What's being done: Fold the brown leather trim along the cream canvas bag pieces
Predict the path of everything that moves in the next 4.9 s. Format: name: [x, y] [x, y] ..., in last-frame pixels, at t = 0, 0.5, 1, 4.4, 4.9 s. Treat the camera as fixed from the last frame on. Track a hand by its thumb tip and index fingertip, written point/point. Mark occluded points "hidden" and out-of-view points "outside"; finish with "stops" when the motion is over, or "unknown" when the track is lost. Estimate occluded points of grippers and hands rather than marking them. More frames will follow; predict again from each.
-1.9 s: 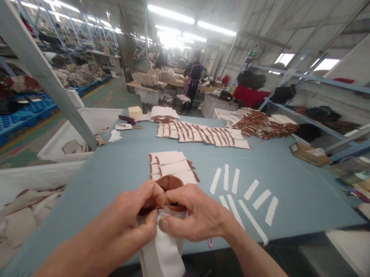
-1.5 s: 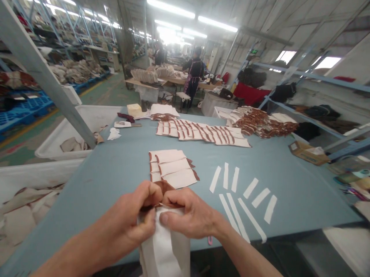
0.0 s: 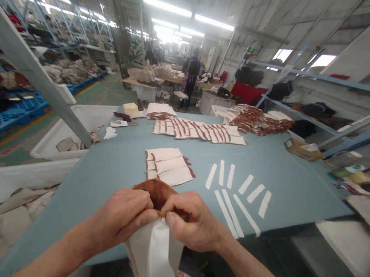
cream canvas bag piece with brown trim: [156, 229] [165, 227] [158, 238] hidden hidden
cream canvas bag piece with brown trim: [171, 164] [171, 164] [171, 164] [169, 171] [165, 172]
cream canvas bag piece with brown trim and tabs: [165, 168] [165, 168] [165, 168] [165, 168] [153, 182]
white fabric strip: [158, 249] [165, 253] [157, 261] hidden hidden
left hand: [152, 210]/[144, 224] [165, 204]/[140, 222] [163, 217]/[139, 232] unknown
right hand: [170, 220]/[167, 230] [168, 212]/[173, 223] [161, 208]/[180, 222] [158, 189]/[161, 185] [174, 178]/[172, 177]

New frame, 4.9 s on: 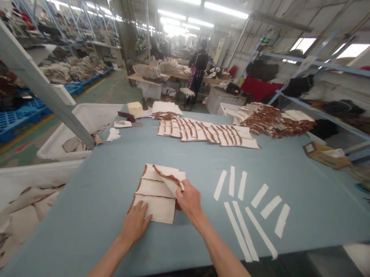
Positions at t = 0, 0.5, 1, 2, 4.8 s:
cream canvas bag piece with brown trim: [170, 181] [202, 227] outside outside hidden
white fabric strip: [220, 185] [220, 185] [220, 185] [220, 185] [213, 190]
left hand: [150, 215]/[149, 205] [144, 203]/[141, 188] [163, 266]/outside outside unknown
right hand: [180, 190]/[178, 188] [213, 212]/[205, 214] outside/[175, 267] outside [208, 183]/[208, 184]

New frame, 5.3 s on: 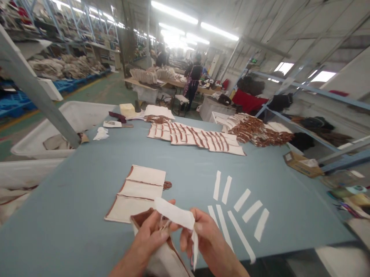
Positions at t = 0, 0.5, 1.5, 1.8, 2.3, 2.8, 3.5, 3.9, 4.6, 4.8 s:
cream canvas bag piece with brown trim: [157, 246] [125, 263] outside outside outside outside outside outside [97, 266] [94, 271]
white fabric strip: [180, 218] [159, 246] [148, 256] [135, 276] [145, 268] [145, 268] [137, 271] [140, 266] [135, 275] [131, 274]
left hand: [170, 226]/[176, 207] [157, 256]/[166, 255] outside outside [110, 256]/outside [131, 245]/[127, 273] [126, 253]/outside [126, 256]/outside [129, 254]/[132, 271] [124, 259]/outside
right hand: [191, 224]/[187, 232] [179, 234]/[180, 237] [149, 243]/[146, 256] [138, 264]/outside [142, 259]/outside [136, 264]/outside [135, 261]/[142, 276] [141, 257]/[145, 274] [138, 251]/[144, 265] [133, 252]/[140, 266]

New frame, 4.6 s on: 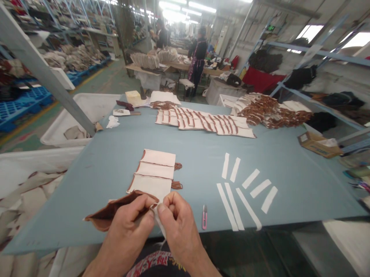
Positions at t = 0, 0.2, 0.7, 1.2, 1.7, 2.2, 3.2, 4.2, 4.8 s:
cream canvas bag piece with brown trim: [130, 214] [129, 216] [140, 231] [139, 239] [117, 258] [118, 262] [133, 245] [126, 230] [131, 222]
white fabric strip: [160, 220] [158, 219] [153, 248] [130, 261] outside outside [125, 257] [119, 252] [120, 243]
left hand: [153, 208]/[157, 219] [150, 210]/[153, 222] [151, 214]/[137, 235] [126, 225]/[112, 245] [96, 245]/[97, 255] [104, 240]/[92, 254] [134, 205]/[123, 223] unknown
right hand: [160, 205]/[166, 215] [157, 205]/[163, 216] [152, 215]/[154, 228] [146, 220]/[138, 208] [115, 230]/[106, 238] [119, 228]/[113, 242] [134, 207]/[137, 205] [128, 220]/[133, 224] [139, 214]/[135, 218]

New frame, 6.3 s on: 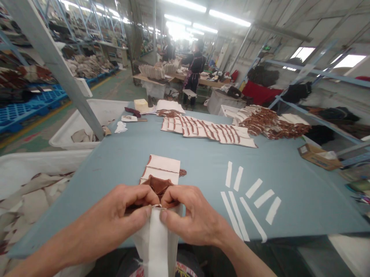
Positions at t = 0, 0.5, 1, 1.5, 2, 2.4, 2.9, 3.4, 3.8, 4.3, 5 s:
cream canvas bag piece with brown trim: [157, 225] [144, 233] [156, 221] [150, 229] [157, 231] [160, 224] [156, 218] [154, 213] [154, 223] [165, 239] [163, 248]
white fabric strip: [158, 242] [158, 230] [166, 221] [169, 221] [166, 218] [171, 224] [171, 211] [173, 211] [169, 222] [174, 226] [173, 232]
left hand: [152, 210]/[150, 224] [158, 198]/[145, 220] [154, 217]/[156, 230] [160, 222]/[169, 233] [162, 219]/[161, 231] [160, 217]/[160, 231] [164, 208]/[164, 219] [161, 206]/[164, 215] [156, 204]/[160, 199] [169, 210]/[158, 230] [173, 215]/[160, 231]
right hand: [164, 215]/[168, 217] [152, 235]/[160, 221] [162, 218]/[164, 218] [169, 214]/[168, 221] [173, 216]/[167, 220] [167, 223]/[168, 220] [168, 209]/[168, 207] [168, 212]/[171, 202] [165, 208]/[174, 223] [167, 215]/[175, 228] [168, 221]/[175, 232]

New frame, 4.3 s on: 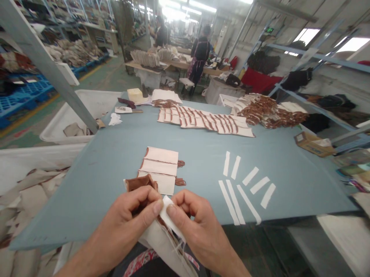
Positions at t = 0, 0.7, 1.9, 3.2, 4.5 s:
cream canvas bag piece with brown trim: [162, 229] [160, 239] [139, 216] [128, 208] [156, 221]
white fabric strip: [171, 217] [171, 222] [165, 217] [192, 224] [193, 196]
left hand: [165, 201]/[155, 221] [169, 206]/[157, 222] [142, 175]/[131, 184] [160, 215]/[156, 194] [152, 177]/[154, 206]
right hand: [163, 206]/[172, 219] [165, 212]/[172, 222] [180, 257]/[190, 245] [195, 217]/[201, 234] [191, 185]/[188, 194]

